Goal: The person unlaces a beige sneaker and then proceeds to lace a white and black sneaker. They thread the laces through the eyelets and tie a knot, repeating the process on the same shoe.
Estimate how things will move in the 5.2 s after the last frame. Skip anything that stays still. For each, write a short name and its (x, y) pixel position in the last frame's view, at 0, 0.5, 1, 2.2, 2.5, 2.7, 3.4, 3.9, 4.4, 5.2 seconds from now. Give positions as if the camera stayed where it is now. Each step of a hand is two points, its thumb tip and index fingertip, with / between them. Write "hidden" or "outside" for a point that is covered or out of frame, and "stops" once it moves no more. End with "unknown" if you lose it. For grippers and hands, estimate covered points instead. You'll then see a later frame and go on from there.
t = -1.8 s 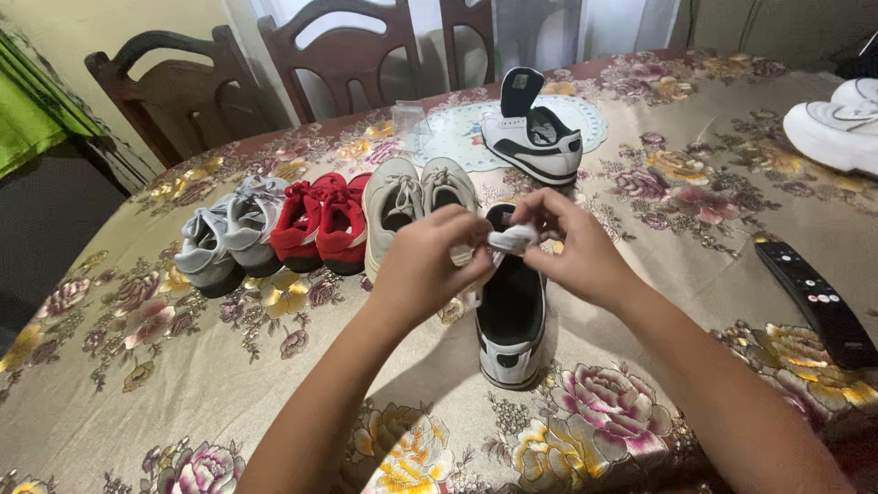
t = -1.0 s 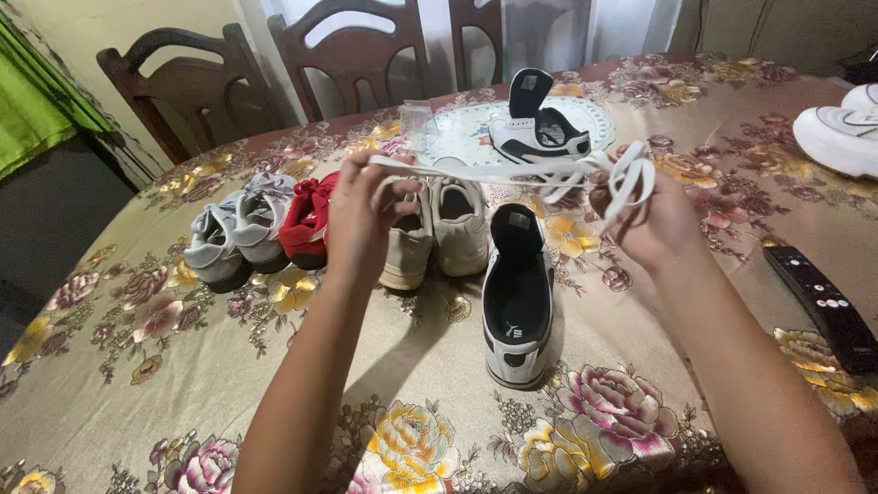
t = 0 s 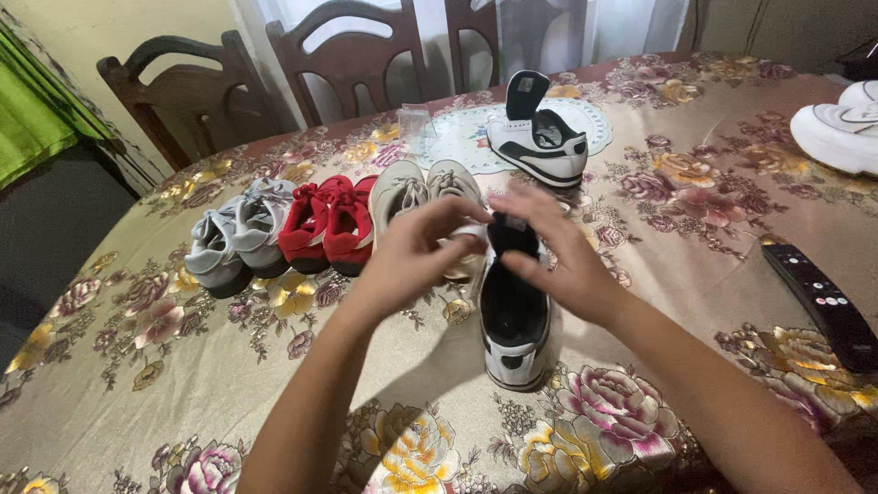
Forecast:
white and black Puma sneaker: (517, 302) (517, 302) (517, 302) (519, 325) (523, 350) (518, 345) (518, 345) (525, 344) (533, 358) (550, 373)
white shoelace: (475, 244) (476, 235) (389, 278) (523, 239) (525, 242) (491, 252) (492, 255) (485, 274) (503, 260) (501, 260)
left hand: (472, 242)/(483, 223) (373, 165)/(371, 143) (212, 156)/(198, 131) (487, 310)/(497, 283) (490, 322)/(493, 303) (466, 248)/(483, 233) (476, 268)/(475, 262) (477, 280)/(469, 273) (486, 294)/(486, 284) (469, 336)/(470, 327)
right hand: (508, 262)/(497, 205) (511, 258)/(502, 260) (522, 241)/(531, 179) (552, 327)/(509, 282) (538, 329)/(510, 320) (522, 257)/(505, 250) (524, 249)/(514, 248) (511, 296)/(492, 293) (527, 318)/(503, 324) (518, 342)/(490, 339)

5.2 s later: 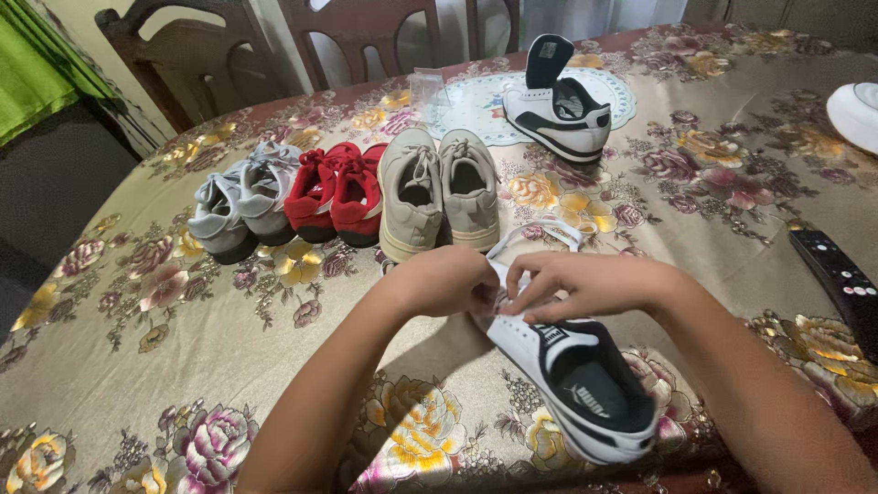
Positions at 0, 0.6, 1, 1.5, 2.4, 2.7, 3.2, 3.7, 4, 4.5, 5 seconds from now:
white and black Puma sneaker: (565, 357) (569, 359) (570, 359) (566, 363) (569, 320) (569, 318) (567, 312) (566, 310) (567, 310) (570, 320) (562, 343)
white shoelace: (519, 236) (509, 240) (511, 240) (518, 241) (508, 251) (509, 252) (520, 260) (528, 259) (533, 262) (515, 244) (522, 270)
left hand: (481, 315)/(482, 305) (469, 320)/(475, 315) (479, 314)/(475, 302) (484, 310)/(480, 300) (503, 239)/(490, 230) (501, 243)/(490, 232) (484, 247)/(487, 232) (499, 247)/(495, 237) (492, 252)/(499, 242) (511, 242)/(502, 238) (511, 269)/(490, 269)
right hand: (534, 324)/(504, 319) (542, 340)/(507, 346) (543, 333)/(516, 313) (497, 342)/(504, 308) (519, 273)/(535, 271) (515, 275)/(531, 268) (526, 273)/(538, 260) (523, 272)/(539, 259) (524, 275)/(534, 259) (527, 248)/(532, 255) (538, 294)/(530, 271)

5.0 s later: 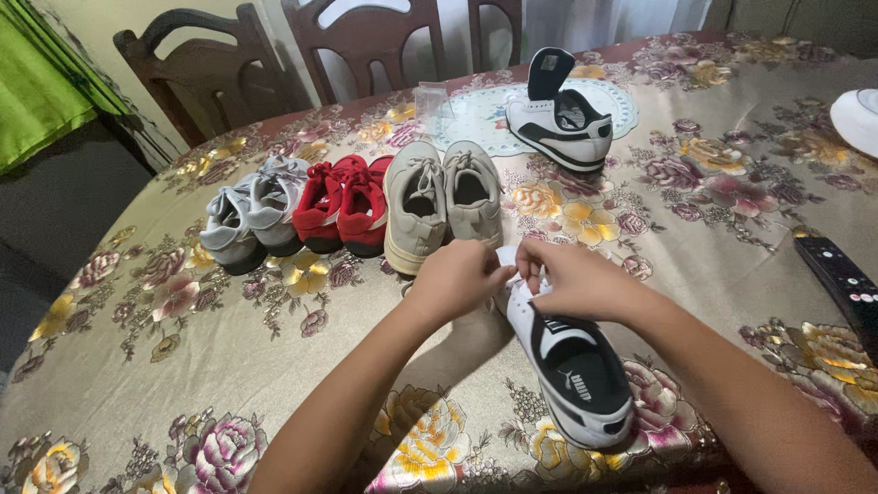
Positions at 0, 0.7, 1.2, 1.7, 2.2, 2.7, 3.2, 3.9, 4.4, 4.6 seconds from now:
white and black Puma sneaker: (562, 350) (542, 351) (530, 354) (531, 355) (531, 353) (531, 353) (546, 360) (524, 342) (520, 350) (520, 350)
white shoelace: (521, 277) (525, 287) (531, 261) (527, 266) (534, 257) (551, 250) (518, 239) (494, 239) (487, 273) (499, 280)
left hand: (510, 276)/(490, 277) (517, 294)/(497, 285) (517, 294)/(499, 284) (522, 295)/(510, 275) (508, 289)/(498, 287) (527, 289)/(522, 270) (531, 252)/(522, 261) (446, 197)/(473, 202) (394, 150)/(408, 169) (404, 165)/(404, 180)
right hand: (537, 301)/(529, 279) (533, 294)/(524, 288) (527, 299)/(527, 286) (528, 287)/(535, 280) (525, 304)/(526, 288) (588, 212)/(578, 214) (526, 254)/(512, 262) (496, 294)/(511, 262) (532, 269)/(530, 230) (587, 224)/(587, 222)

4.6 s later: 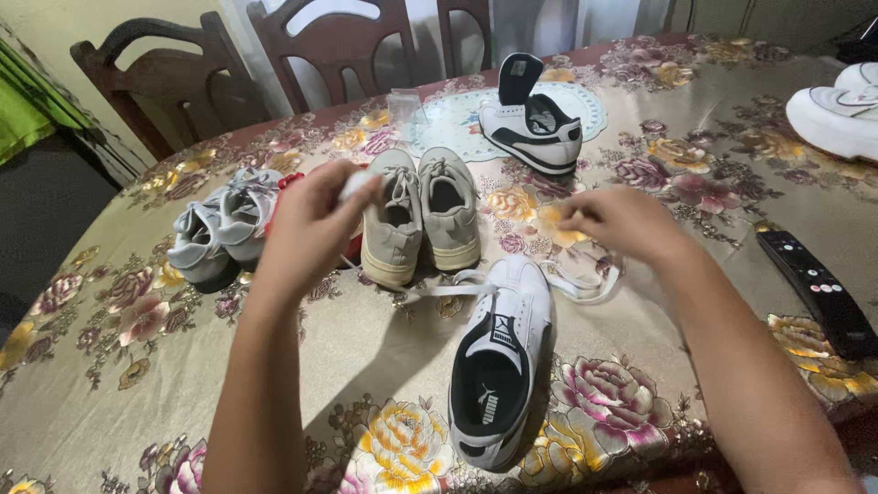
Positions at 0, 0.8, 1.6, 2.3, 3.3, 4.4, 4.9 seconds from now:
white and black Puma sneaker: (499, 357) (501, 358) (504, 359) (506, 348) (508, 338) (502, 330) (512, 304)
white shoelace: (473, 288) (558, 275) (534, 301) (559, 277) (561, 269) (551, 265) (544, 258)
left hand: (370, 179)/(372, 193) (505, 303)/(495, 299) (529, 320)/(502, 303) (526, 320)/(524, 289) (523, 312)/(526, 276) (520, 293)/(501, 224) (530, 287)/(516, 271)
right hand: (558, 228)/(559, 226) (558, 225)/(549, 215) (532, 301)/(533, 298) (538, 266)/(531, 260) (556, 263)/(543, 252) (550, 255)/(544, 246) (571, 251)/(556, 230)

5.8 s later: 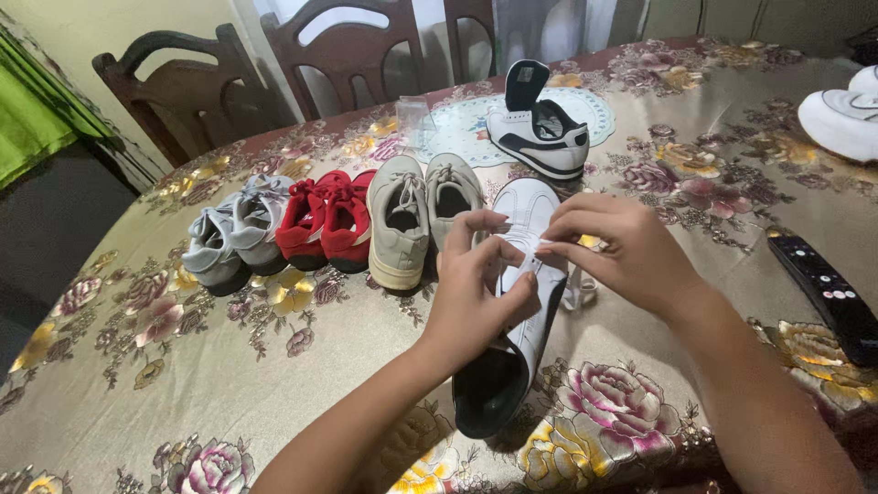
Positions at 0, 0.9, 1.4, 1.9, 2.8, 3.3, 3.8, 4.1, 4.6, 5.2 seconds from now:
white and black Puma sneaker: (510, 302) (506, 335) (507, 332) (521, 332) (538, 330) (539, 330) (540, 330) (541, 329) (538, 332) (544, 339)
white shoelace: (551, 258) (532, 285) (508, 277) (531, 283) (527, 269) (539, 271) (527, 269) (526, 265) (532, 265) (527, 279)
left hand: (530, 280)/(511, 266) (514, 290)/(519, 283) (507, 289)/(505, 275) (526, 296)/(514, 281) (516, 295)/(545, 280) (517, 284)/(533, 277) (530, 284)/(513, 275) (525, 282)/(510, 266) (526, 287)/(514, 261) (533, 291)/(522, 286)
right hand: (547, 252)/(550, 235) (540, 309)/(512, 264) (523, 315)/(505, 254) (539, 296)/(514, 250) (552, 282)/(529, 245) (552, 284)/(527, 246) (539, 280)/(520, 239) (536, 275)/(518, 235) (526, 277)/(517, 232) (539, 277)/(520, 249)

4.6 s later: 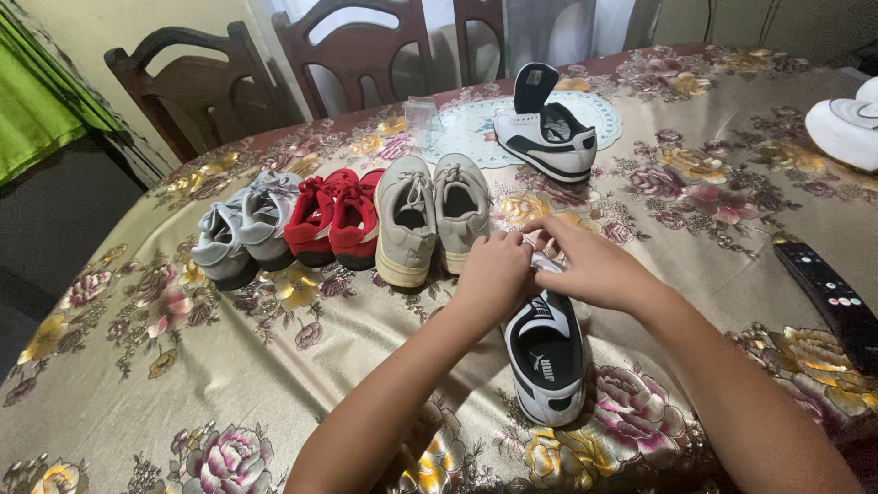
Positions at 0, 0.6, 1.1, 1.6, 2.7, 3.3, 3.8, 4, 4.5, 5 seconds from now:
white and black Puma sneaker: (545, 329) (551, 337) (543, 338) (544, 343) (538, 327) (544, 335) (596, 387) (587, 386) (576, 381) (556, 347)
white shoelace: (540, 263) (535, 278) (533, 262) (529, 275) (493, 281) (527, 271) (580, 307) (563, 269) (514, 285) (475, 224)
left hand: (533, 285)/(522, 260) (542, 289)/(530, 284) (529, 278)/(517, 272) (529, 277)/(518, 281) (485, 216)/(482, 232) (514, 287)/(498, 286) (570, 303)/(554, 309) (557, 281)/(549, 294) (527, 235)/(522, 255) (406, 154)/(420, 168)
right hand: (534, 275)/(527, 230) (547, 276)/(529, 247) (542, 274)/(530, 243) (537, 279)/(530, 211) (559, 245)/(553, 243) (547, 237)/(544, 211) (569, 207)/(554, 205) (601, 181)/(580, 164) (528, 329)/(513, 263) (535, 294)/(516, 225)

